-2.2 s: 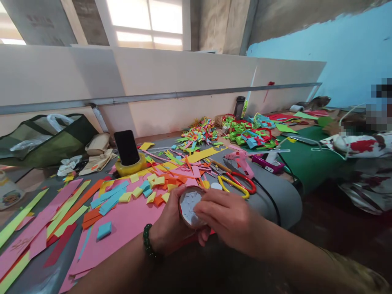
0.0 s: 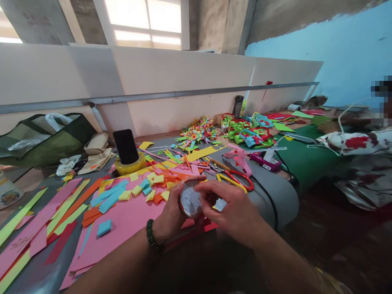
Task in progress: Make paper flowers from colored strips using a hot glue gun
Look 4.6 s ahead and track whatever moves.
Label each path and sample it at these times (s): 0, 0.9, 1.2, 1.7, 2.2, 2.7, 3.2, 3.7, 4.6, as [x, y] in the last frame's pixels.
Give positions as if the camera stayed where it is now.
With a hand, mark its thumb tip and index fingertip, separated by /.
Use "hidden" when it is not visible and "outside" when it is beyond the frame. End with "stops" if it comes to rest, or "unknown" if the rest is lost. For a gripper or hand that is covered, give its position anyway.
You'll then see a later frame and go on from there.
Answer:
round clear plastic disc with red pattern: [191, 201] [191, 198] [193, 201] [196, 207] [193, 202] [201, 211] [202, 213] [199, 209] [196, 204]
left hand: [186, 180]/[206, 178] [183, 178]/[205, 179] [187, 181]/[205, 181] [194, 186]/[208, 191] [188, 181]/[206, 185] [198, 191]/[218, 198] [202, 193]/[215, 193] [196, 191]/[209, 190] [191, 186]/[203, 187]
right hand: [204, 200]/[195, 194] [213, 198]/[214, 202] [204, 194]/[195, 195] [208, 204]/[203, 208] [223, 191]/[219, 195] [276, 270]/[274, 278] [215, 216]/[207, 219] [210, 215]/[196, 206] [209, 192]/[207, 198]

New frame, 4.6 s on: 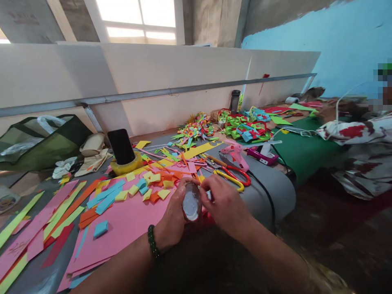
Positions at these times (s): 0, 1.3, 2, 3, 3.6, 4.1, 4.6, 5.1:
round clear plastic disc with red pattern: [191, 202] [191, 207] [186, 199] [195, 205] [198, 202] [197, 195] [200, 201] [199, 207]
left hand: [185, 183]/[198, 184] [187, 186]/[202, 185] [180, 180]/[198, 179] [189, 184]/[203, 186] [191, 184]/[207, 187] [201, 202]/[208, 185] [198, 199]/[205, 177] [199, 200]/[208, 188]
right hand: [203, 189]/[202, 195] [199, 196]/[195, 199] [245, 242]/[262, 254] unknown

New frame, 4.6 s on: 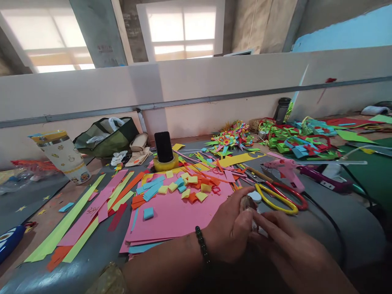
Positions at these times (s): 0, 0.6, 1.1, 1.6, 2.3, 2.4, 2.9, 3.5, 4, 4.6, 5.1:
round clear plastic disc with red pattern: [249, 214] [248, 220] [246, 216] [248, 213] [258, 223] [258, 220] [256, 216] [257, 233] [252, 219] [251, 221] [275, 224]
left hand: [251, 210]/[257, 190] [253, 212]/[260, 202] [240, 193]/[254, 194] [237, 194]/[261, 195] [263, 213]/[267, 215] [261, 212]/[265, 214] [262, 217]/[261, 222] [265, 226]/[265, 236] [252, 205]/[250, 215] [244, 196]/[239, 215] [255, 203]/[255, 199]
right hand: [263, 234]/[249, 220] [253, 221]/[252, 231] [303, 269]/[316, 288] unknown

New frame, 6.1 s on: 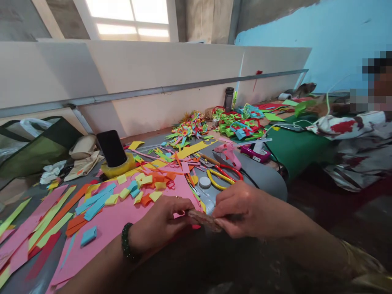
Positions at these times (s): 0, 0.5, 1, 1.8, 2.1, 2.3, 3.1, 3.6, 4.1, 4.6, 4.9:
round clear plastic disc with red pattern: [204, 220] [201, 212] [203, 216] [169, 236] [145, 239] [137, 242] [161, 252] [121, 253] [118, 270] [118, 276] [116, 277]
pile of small folded colored paper pieces: [137, 189] [137, 189] [137, 189] [137, 189] [137, 189] [137, 189] [137, 189] [137, 189] [137, 189] [129, 180] [133, 177]
right hand: [220, 217]/[220, 229] [213, 205]/[213, 212] [223, 219]/[221, 225] [176, 215]/[180, 227] [161, 217]/[175, 236] [147, 231]/[163, 227] [166, 218]/[161, 221] [153, 245]/[144, 226] [135, 244]/[130, 238] [118, 213]/[110, 214] [87, 234]/[74, 236]

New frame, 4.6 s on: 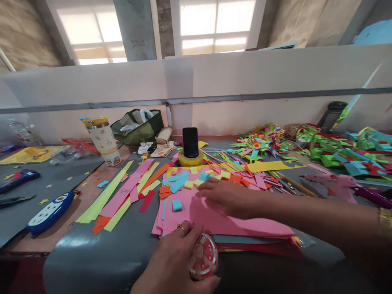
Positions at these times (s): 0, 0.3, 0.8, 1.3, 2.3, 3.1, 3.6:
round clear plastic disc with red pattern: [203, 256] [203, 256] [204, 264] [198, 268] [182, 214] stops
left hand: [210, 281]/[204, 230] [213, 282]/[205, 236] [209, 290]/[203, 233] [201, 289]/[201, 234] [177, 246]/[171, 196] [167, 239]/[164, 208] [165, 239]/[161, 205]
right hand: [204, 202]/[194, 199] [173, 207]/[162, 203] [207, 207]/[193, 204] [230, 235]/[214, 222] [185, 231]/[188, 218] [175, 223]/[182, 217] [177, 225]/[181, 216]

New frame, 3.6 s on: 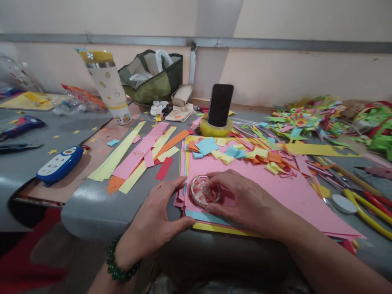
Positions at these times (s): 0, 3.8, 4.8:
round clear plastic disc with red pattern: [204, 190] [201, 191] [230, 204]
wooden-handled awl: [349, 176] [349, 176] outside
right hand: [207, 205]/[210, 194] outside/[387, 193] outside

